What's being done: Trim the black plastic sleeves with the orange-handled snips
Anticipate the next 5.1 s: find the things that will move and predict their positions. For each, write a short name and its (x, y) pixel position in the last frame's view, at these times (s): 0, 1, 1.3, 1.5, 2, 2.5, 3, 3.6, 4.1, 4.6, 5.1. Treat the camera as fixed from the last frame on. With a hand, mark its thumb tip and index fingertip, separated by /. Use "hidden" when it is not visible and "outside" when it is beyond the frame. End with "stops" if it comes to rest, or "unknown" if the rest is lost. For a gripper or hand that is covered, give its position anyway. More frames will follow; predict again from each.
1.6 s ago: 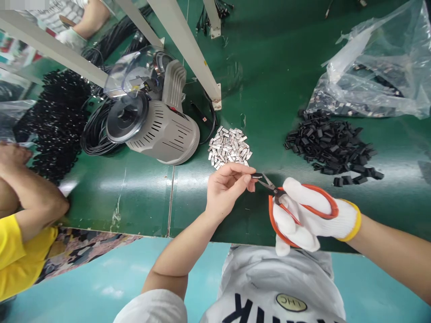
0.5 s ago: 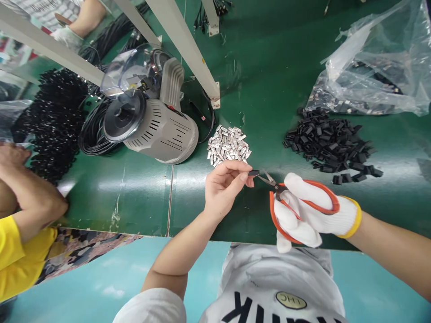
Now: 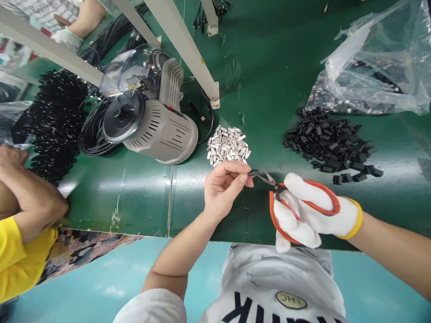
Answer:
orange-handled snips: (290, 197) (289, 196) (296, 191) (296, 186) (287, 194) (288, 184) (280, 184) stops
small connector with black plastic sleeve: (253, 173) (255, 175) (260, 168) (263, 163) (254, 173) (251, 171) (261, 179) (261, 178) (261, 177) (263, 176) (264, 178)
left hand: (248, 178)/(247, 173) (252, 186)/(245, 170) (235, 170)/(235, 161) (233, 169)/(232, 161) (249, 177)/(248, 172) (249, 173)/(247, 171) (257, 178)/(255, 178) (257, 177)/(254, 177) (259, 176)/(254, 176) (259, 175)/(255, 174) (260, 178)/(258, 177)
right hand: (289, 171)/(291, 228) (280, 207)/(298, 221) (283, 206)/(307, 218) (278, 193)/(291, 218) (273, 205)/(287, 216) (278, 191)/(295, 181) (273, 191)/(294, 186) (273, 190)/(297, 190) (278, 184)/(297, 189) (270, 191)/(293, 182) (269, 190)/(291, 183)

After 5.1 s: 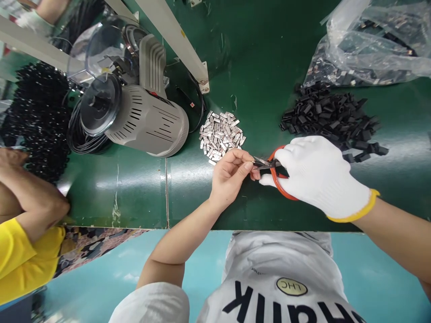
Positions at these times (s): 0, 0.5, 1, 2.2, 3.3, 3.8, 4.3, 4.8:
orange-handled snips: (275, 169) (272, 169) (271, 167) (273, 170) (284, 167) (283, 159) (274, 164) (273, 165)
left hand: (254, 163)/(251, 164) (253, 160)/(248, 162) (252, 158)/(246, 161) (259, 164)/(252, 167) (261, 169)/(259, 166) (247, 161)/(243, 162) (250, 161)/(246, 162) (252, 163)/(248, 164)
right hand: (265, 177)/(288, 168) (273, 169)/(291, 172) (277, 163)/(289, 170) (275, 166)/(291, 171) (269, 169)/(276, 168) (271, 167)/(288, 157) (277, 165)/(290, 166) (280, 165)/(292, 169)

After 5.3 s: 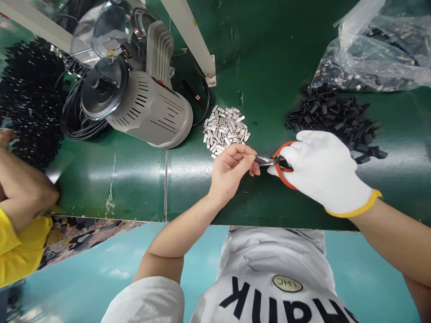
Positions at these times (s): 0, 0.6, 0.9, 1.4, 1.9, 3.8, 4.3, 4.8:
orange-handled snips: (277, 163) (277, 164) (278, 163) (277, 163) (277, 164) (280, 168) (283, 164) (291, 173)
small connector with black plastic sleeve: (261, 161) (260, 159) (260, 159) (259, 158) (258, 160) (259, 169) (262, 159) (265, 155)
left hand: (258, 156)/(254, 156) (257, 155)/(253, 156) (257, 155)/(253, 157) (257, 156)/(252, 154) (259, 157)/(252, 154) (262, 159)/(257, 152) (266, 168)/(259, 158) (263, 166)/(263, 160)
right hand: (284, 162)/(298, 168) (274, 169)/(296, 167) (278, 166)/(299, 168) (278, 166)/(298, 168) (279, 166)/(297, 169) (279, 168)/(303, 174) (280, 166)/(302, 171) (271, 188)/(293, 191)

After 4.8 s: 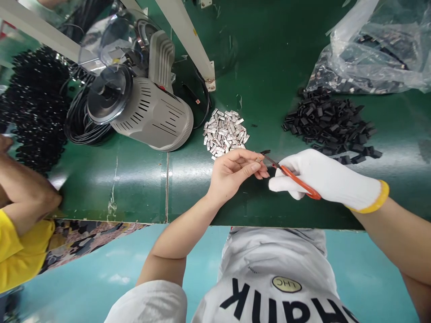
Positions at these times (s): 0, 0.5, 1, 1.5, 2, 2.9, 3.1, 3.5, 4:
orange-handled snips: (288, 173) (296, 152) (285, 159) (281, 162) (280, 162) (284, 169) (283, 170) (287, 172) (303, 157)
small connector with black plastic sleeve: (263, 155) (255, 156) (264, 160) (259, 156) (262, 157) (263, 160) (265, 163) (264, 163) (268, 165)
left hand: (261, 166)/(261, 160) (258, 156)/(257, 154) (264, 163)/(262, 157) (260, 159)/(259, 153) (259, 159)/(255, 156) (256, 163)/(257, 160) (257, 166)/(259, 161) (255, 165)/(259, 161) (261, 165)/(262, 162)
right hand: (269, 187)/(291, 190) (296, 154)/(317, 154) (296, 159)/(307, 162) (285, 164)/(298, 166) (284, 164)/(295, 164) (273, 178)/(297, 176) (274, 179)/(298, 177) (272, 185)/(303, 180) (280, 172)/(287, 162)

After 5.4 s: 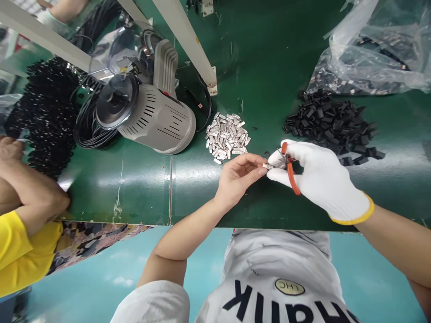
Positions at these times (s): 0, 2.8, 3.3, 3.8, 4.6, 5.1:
orange-handled snips: hidden (295, 157) (294, 155) (288, 164) (277, 163) (280, 166)
small connector with black plastic sleeve: (267, 166) (269, 160) (271, 160) (269, 164) (256, 157) (262, 161)
left hand: (268, 171)/(265, 164) (264, 172)/(267, 170) (265, 169)/(271, 169) (263, 173)/(269, 172) (256, 161)/(251, 160) (260, 165)/(257, 166)

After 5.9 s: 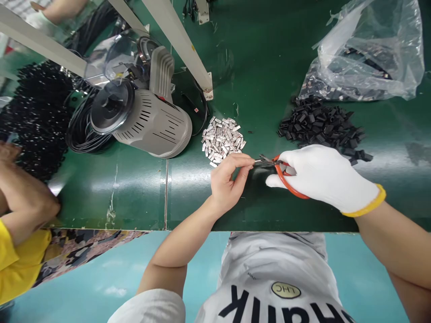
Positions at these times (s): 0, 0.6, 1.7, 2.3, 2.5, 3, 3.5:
orange-handled snips: (281, 169) (277, 167) (271, 168) stops
left hand: (249, 168)/(255, 165) (249, 160)/(254, 171) (252, 159)/(252, 175) (252, 160)/(252, 175) (253, 160)/(253, 175) (253, 160)/(253, 175) (249, 162)/(250, 175)
right hand: (270, 180)/(293, 172) (277, 167)/(295, 171) (273, 170)/(287, 170) (271, 171)/(286, 169) (272, 170)/(287, 169) (275, 171)/(291, 175) (277, 170)/(293, 176)

